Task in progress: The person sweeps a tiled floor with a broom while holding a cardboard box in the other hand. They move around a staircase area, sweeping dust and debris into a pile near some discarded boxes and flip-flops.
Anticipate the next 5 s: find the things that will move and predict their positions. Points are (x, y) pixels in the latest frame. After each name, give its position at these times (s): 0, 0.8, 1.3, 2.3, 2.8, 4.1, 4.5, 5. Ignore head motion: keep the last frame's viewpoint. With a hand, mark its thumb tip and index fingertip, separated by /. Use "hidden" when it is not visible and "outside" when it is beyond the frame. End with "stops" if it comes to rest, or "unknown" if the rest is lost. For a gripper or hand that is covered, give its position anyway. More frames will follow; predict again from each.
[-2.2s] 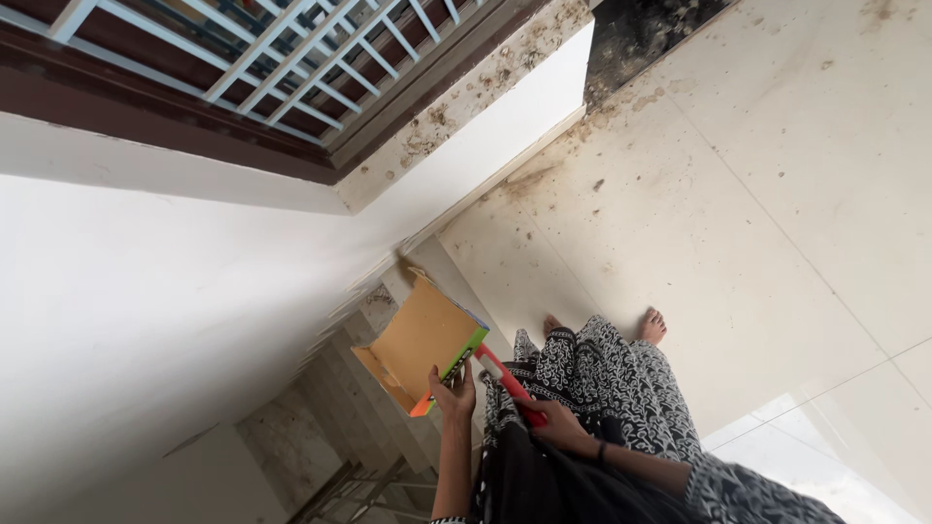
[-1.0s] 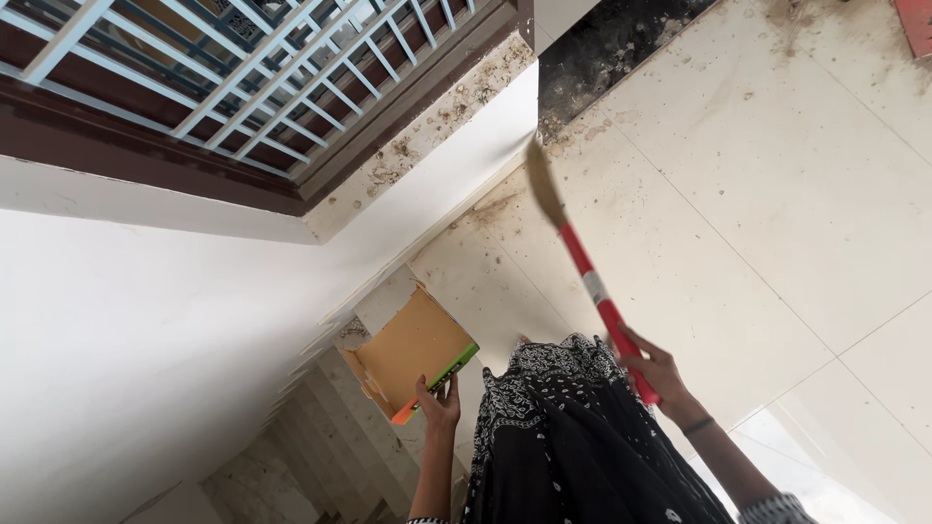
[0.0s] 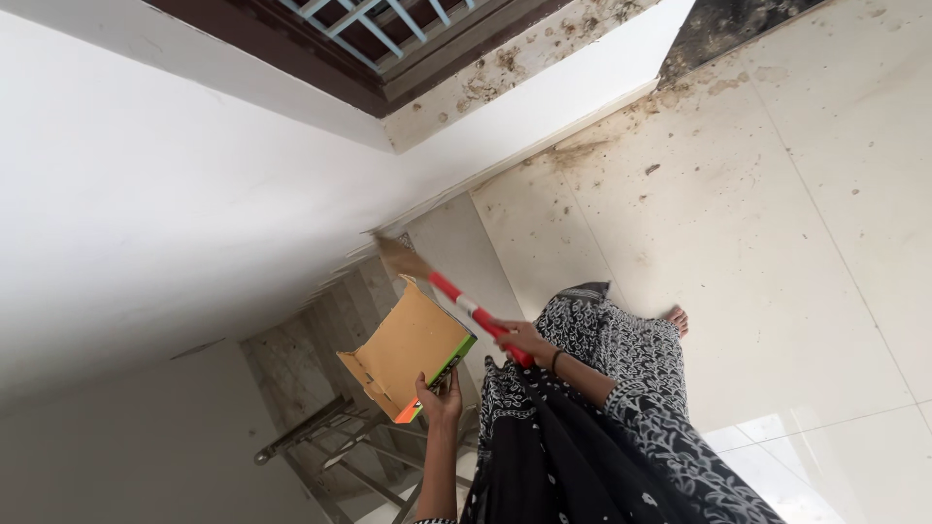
red-handled grass broom: (449, 288) (530, 296) (666, 205) (724, 214) (778, 198) (756, 302) (789, 345) (860, 366)
open cardboard box with green and orange side: (406, 349) (443, 304) (471, 287) (571, 284) (602, 301) (563, 358) (614, 368) (702, 395)
left hand: (418, 370)/(428, 362) (449, 328)/(459, 324) (474, 308)/(484, 307) (577, 313)/(582, 313) (613, 340)/(615, 336) (574, 384)/(580, 380) (613, 390)/(618, 387) (710, 427)/(710, 420)
right hand: (498, 344)/(492, 320) (592, 373)/(582, 349) (631, 302)/(649, 276) (724, 327)/(740, 293) (795, 276)/(798, 249) (796, 423)/(803, 383) (819, 429)/(823, 398) (911, 499)/(917, 457)

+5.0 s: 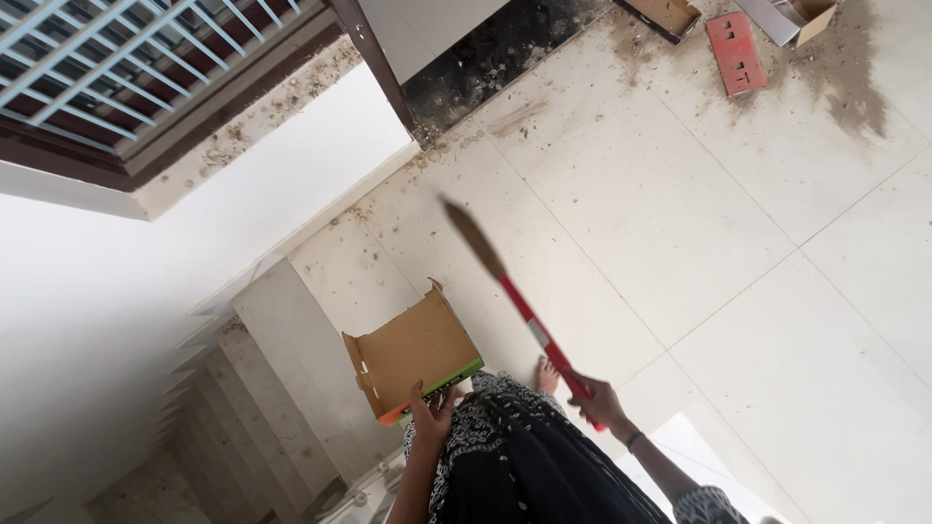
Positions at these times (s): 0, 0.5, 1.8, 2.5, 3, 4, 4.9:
red-handled grass broom: (517, 301) (612, 266) (434, 335) (357, 268) (347, 421) (439, 242) (386, 320)
open cardboard box with green and orange side: (412, 354) (448, 374) (323, 502) (306, 453) (262, 458) (332, 462) (476, 514)
left hand: (417, 377)/(428, 374) (455, 404)/(460, 401) (340, 511)/(351, 493) (318, 468)/(335, 455) (273, 477)/(289, 460) (353, 477)/(365, 461) outside/(503, 508)
right hand: (566, 391)/(567, 359) (637, 336)/(637, 309) (527, 381)/(506, 354) (403, 327)/(401, 302) (433, 400)/(415, 400) (456, 314)/(455, 289) (472, 356)/(453, 337)

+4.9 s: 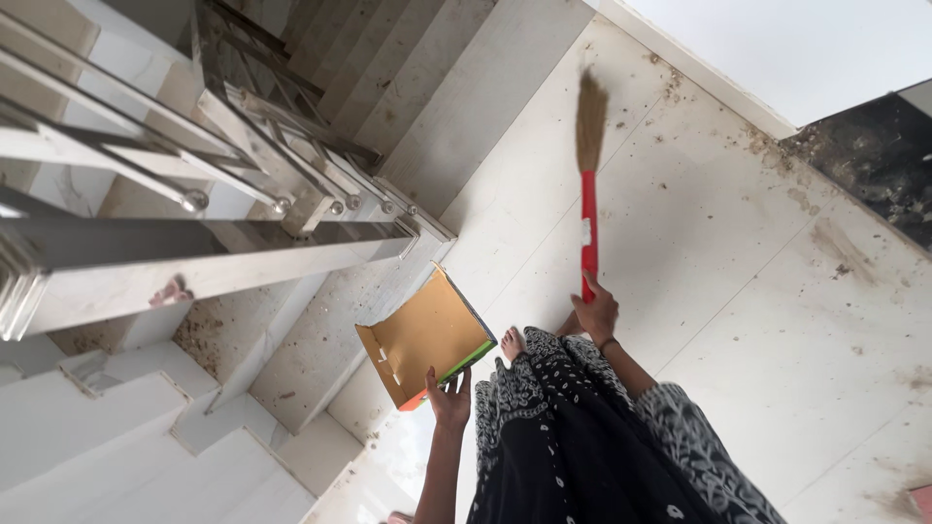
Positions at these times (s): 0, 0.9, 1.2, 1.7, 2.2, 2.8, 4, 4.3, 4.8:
red-handled grass broom: (588, 189) (508, 210) (451, 191) (443, 153) (617, 76) (507, 101) (672, 268) (805, 361) (860, 336)
open cardboard box with green and orange side: (427, 338) (421, 345) (415, 329) (437, 271) (430, 201) (410, 165) (590, 202) (638, 262) (719, 289)
left hand: (428, 365)/(438, 360) (425, 371)/(437, 363) (420, 355)/(431, 347) (429, 288)/(443, 291) (418, 224)/(431, 232) (402, 188)/(416, 196) (572, 220)/(574, 228) (619, 278)/(620, 283) (704, 301)/(692, 296)
right hand: (572, 297)/(587, 270) (570, 247)/(554, 233) (491, 211)/(487, 209) (498, 218)/(490, 197) (569, 138)/(587, 129) (516, 180)/(521, 165) (624, 345)/(645, 332) (724, 398)/(752, 394) (748, 398)/(782, 388)

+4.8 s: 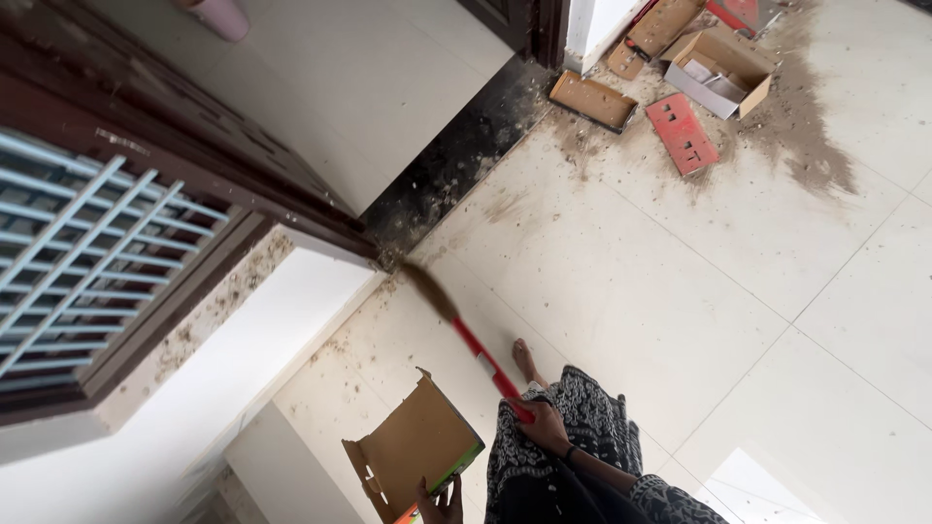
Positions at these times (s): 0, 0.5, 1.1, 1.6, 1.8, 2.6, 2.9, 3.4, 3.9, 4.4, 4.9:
red-handled grass broom: (466, 335) (529, 232) (474, 259) (585, 137) (575, 155) (584, 217) (594, 351) (656, 214) (683, 342) (749, 201) (791, 288)
open cardboard box with green and orange side: (414, 448) (395, 344) (411, 296) (458, 298) (478, 279) (481, 336) (487, 381) (519, 412) (635, 381) (691, 376) (672, 377)
left hand: (414, 474)/(422, 465) (414, 362)/(407, 357) (417, 311)/(422, 314) (471, 311)/(472, 313) (491, 293)/(493, 295) (495, 355)/(496, 353) (499, 401)/(500, 394) (532, 434)/(527, 426) (650, 406)/(638, 400) (709, 404)/(697, 399) (696, 405)/(688, 400)
right hand: (517, 423)/(510, 391) (536, 294)/(543, 276) (526, 296)/(519, 280) (603, 213)/(604, 193) (622, 220)/(617, 192) (650, 291)/(643, 272) (668, 368)/(648, 354) (679, 305)/(671, 277) (778, 373)/(756, 357) (809, 303)/(796, 274) (882, 343)/(864, 321)

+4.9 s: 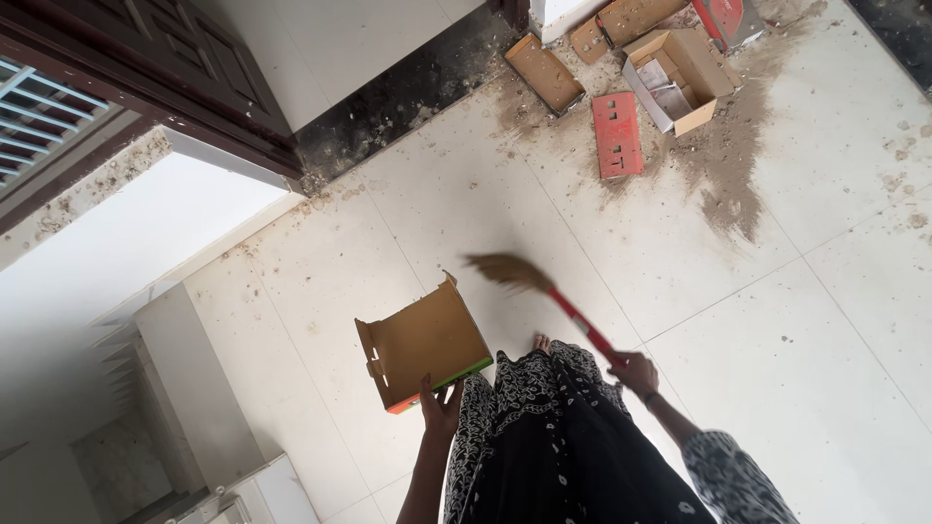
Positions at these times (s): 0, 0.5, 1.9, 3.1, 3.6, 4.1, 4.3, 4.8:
red-handled grass broom: (561, 301) (565, 308) (585, 334) (656, 216) (805, 324) (802, 207) (808, 160) (878, 215)
open cardboard box with green and orange side: (422, 345) (402, 337) (421, 230) (565, 111) (659, 110) (695, 109) (705, 112) (700, 91)
left hand: (423, 372)/(432, 367) (398, 361)/(407, 356) (411, 250)/(421, 257) (553, 113)/(556, 133) (643, 107)/(631, 131) (682, 114)/(670, 138) (693, 116)/(681, 138) (686, 98)/(679, 119)
right hand: (601, 367)/(604, 346) (613, 412)/(618, 385) (549, 362)/(554, 367) (629, 285)/(640, 282) (714, 330)/(726, 342) (742, 246)/(752, 252) (762, 235)/(778, 234) (787, 272)/(820, 272)

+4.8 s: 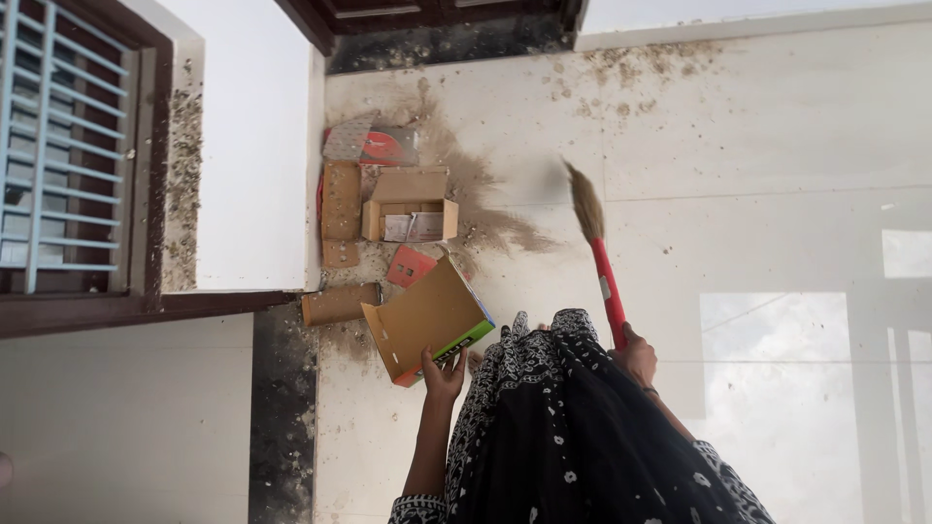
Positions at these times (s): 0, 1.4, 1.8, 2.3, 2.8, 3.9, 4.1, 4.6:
red-handled grass broom: (600, 255) (489, 194) (518, 132) (492, 163) (502, 109) (463, 206) (458, 230) (467, 241)
open cardboard box with green and orange side: (427, 320) (416, 278) (422, 244) (427, 273) (438, 285) (455, 363) (468, 393) (475, 393)
left hand: (425, 342)/(439, 341) (418, 295)/(432, 296) (424, 261)/(438, 263) (439, 290)/(452, 287) (454, 301)/(465, 295) (473, 380)/(483, 365) (485, 406)/(492, 389) (492, 402)/(495, 385)
right hand: (609, 350)/(622, 319) (530, 241)/(525, 225) (595, 200)/(589, 169) (537, 196)/(533, 180) (575, 156)/(565, 130) (562, 228)/(551, 206) (539, 241)/(529, 221) (539, 244)/(539, 246)

